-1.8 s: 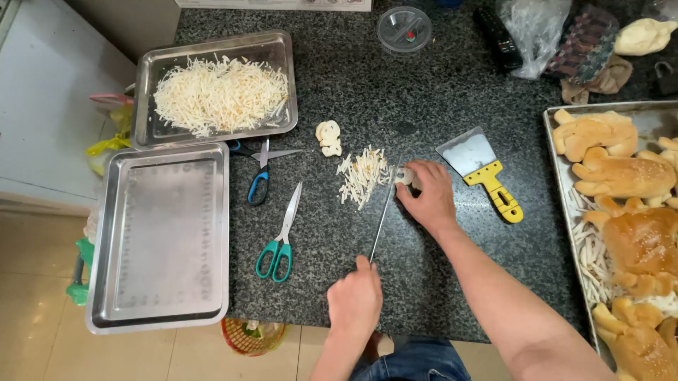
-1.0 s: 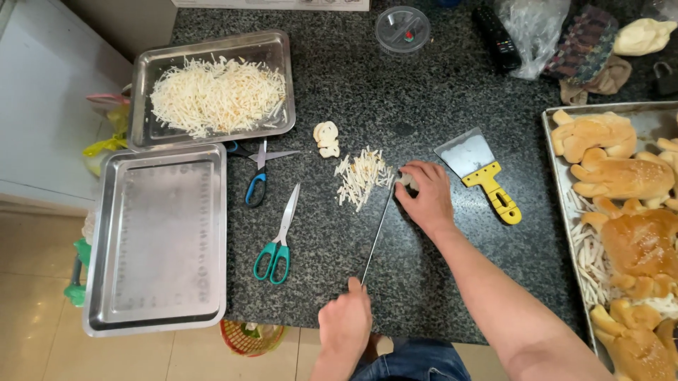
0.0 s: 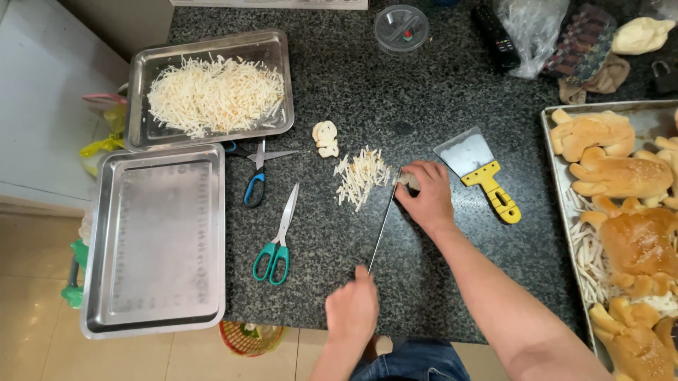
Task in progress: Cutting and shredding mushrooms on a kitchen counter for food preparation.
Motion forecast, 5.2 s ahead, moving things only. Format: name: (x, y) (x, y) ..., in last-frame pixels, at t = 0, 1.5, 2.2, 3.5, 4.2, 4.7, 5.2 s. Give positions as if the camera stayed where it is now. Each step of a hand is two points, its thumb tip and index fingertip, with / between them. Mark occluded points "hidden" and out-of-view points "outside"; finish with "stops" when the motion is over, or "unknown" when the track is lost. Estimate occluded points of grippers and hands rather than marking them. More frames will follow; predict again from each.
kitchen knife: (381, 229) (376, 233) (392, 206) (389, 214) (390, 212) (391, 208) (385, 227)
left hand: (368, 281)/(360, 283) (364, 283)/(353, 286) (379, 255)/(370, 256) (376, 265)/(365, 264) (377, 263)/(367, 265) (378, 258)/(368, 260) (372, 278)/(362, 283)

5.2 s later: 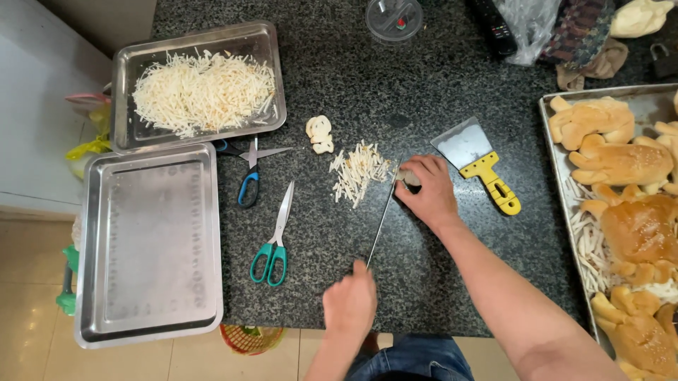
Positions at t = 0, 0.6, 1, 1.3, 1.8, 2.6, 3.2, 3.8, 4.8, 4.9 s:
kitchen knife: (380, 222) (386, 211) (387, 211) (389, 203) (388, 206) (384, 216) (383, 221) (385, 224) (388, 210) (388, 210)
left hand: (368, 274)/(358, 279) (375, 261)/(365, 264) (376, 262)/(366, 264) (379, 253)/(368, 253) (377, 257)/(367, 260) (374, 266)/(364, 269) (371, 273)/(361, 274) (373, 276)/(363, 279) (376, 260)/(365, 262) (376, 261)/(365, 263)

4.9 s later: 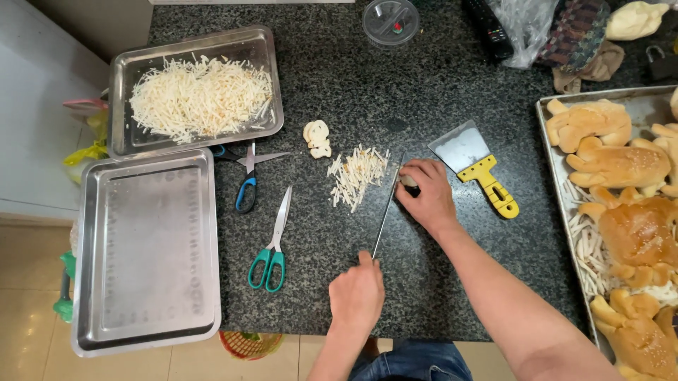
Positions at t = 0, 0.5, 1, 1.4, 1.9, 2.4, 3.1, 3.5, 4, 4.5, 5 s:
kitchen knife: (386, 214) (383, 222) (382, 229) (374, 239) (387, 210) (390, 204) (383, 228) (375, 235) (387, 214) (385, 221) (385, 225)
left hand: (375, 265)/(363, 267) (372, 274)/(361, 275) (370, 285)/(360, 287) (362, 293)/(353, 296) (376, 261)/(365, 265) (378, 258)/(369, 261) (372, 282)/(362, 284) (364, 287)/(355, 292) (376, 265)/(366, 267) (374, 274)/(362, 277) (372, 277)/(364, 280)

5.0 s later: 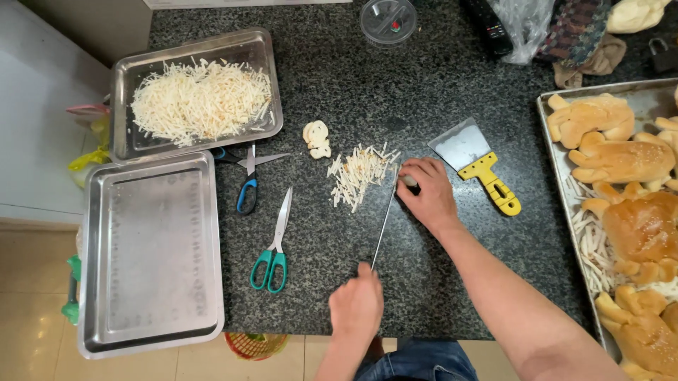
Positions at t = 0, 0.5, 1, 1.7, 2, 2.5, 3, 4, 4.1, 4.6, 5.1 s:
kitchen knife: (385, 224) (379, 220) (387, 210) (386, 213) (387, 216) (381, 235) (387, 212) (385, 222) (387, 219) (391, 208) (384, 228)
left hand: (373, 276)/(365, 279) (369, 272)/(361, 275) (376, 263)/(366, 265) (373, 266)/(364, 268) (376, 271)/(365, 267) (369, 287)/(359, 289) (375, 262)/(364, 267) (374, 276)/(365, 281) (376, 273)/(367, 276) (379, 261)/(370, 263) (373, 281)/(363, 283)

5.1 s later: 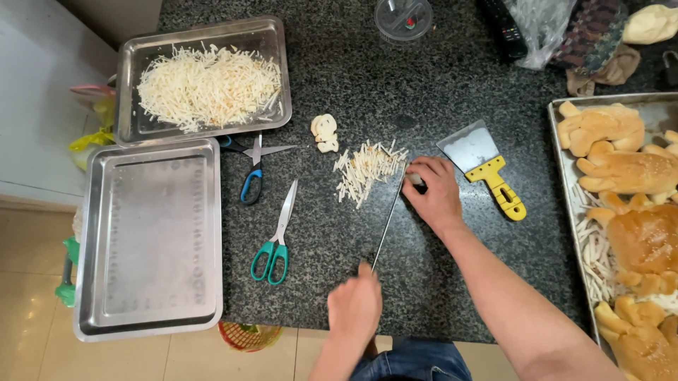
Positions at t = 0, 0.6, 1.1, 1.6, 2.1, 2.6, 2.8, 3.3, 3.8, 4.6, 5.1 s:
kitchen knife: (387, 225) (393, 209) (392, 213) (389, 221) (390, 219) (392, 209) (384, 234) (391, 209) (395, 197) (391, 211) (390, 215)
left hand: (373, 278)/(363, 279) (380, 259)/(370, 262) (379, 267)/(371, 272) (377, 273)/(367, 275) (376, 276)/(367, 276) (380, 260)/(372, 264) (370, 290)/(361, 292) (379, 258)/(368, 263) (384, 249)/(375, 247) (380, 263)/(370, 266) (377, 266)/(367, 269)

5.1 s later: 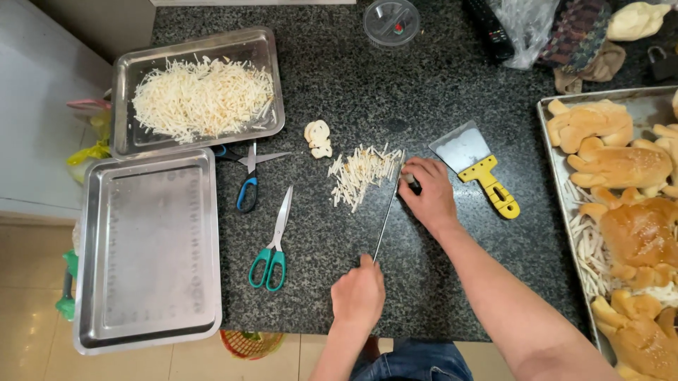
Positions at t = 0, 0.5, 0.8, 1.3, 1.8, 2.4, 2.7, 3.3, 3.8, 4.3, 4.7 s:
kitchen knife: (387, 217) (386, 213) (389, 209) (388, 210) (386, 220) (381, 229) (386, 215) (376, 219) (391, 208) (392, 204) (390, 214)
left hand: (375, 268)/(366, 272) (374, 261)/(364, 264) (377, 260)/(367, 262) (375, 260)/(365, 263) (373, 272)/(363, 272) (368, 281)/(358, 284) (374, 265)/(363, 266) (366, 267)/(357, 272) (380, 258)/(369, 256) (379, 255)/(370, 260) (379, 266)/(371, 270)

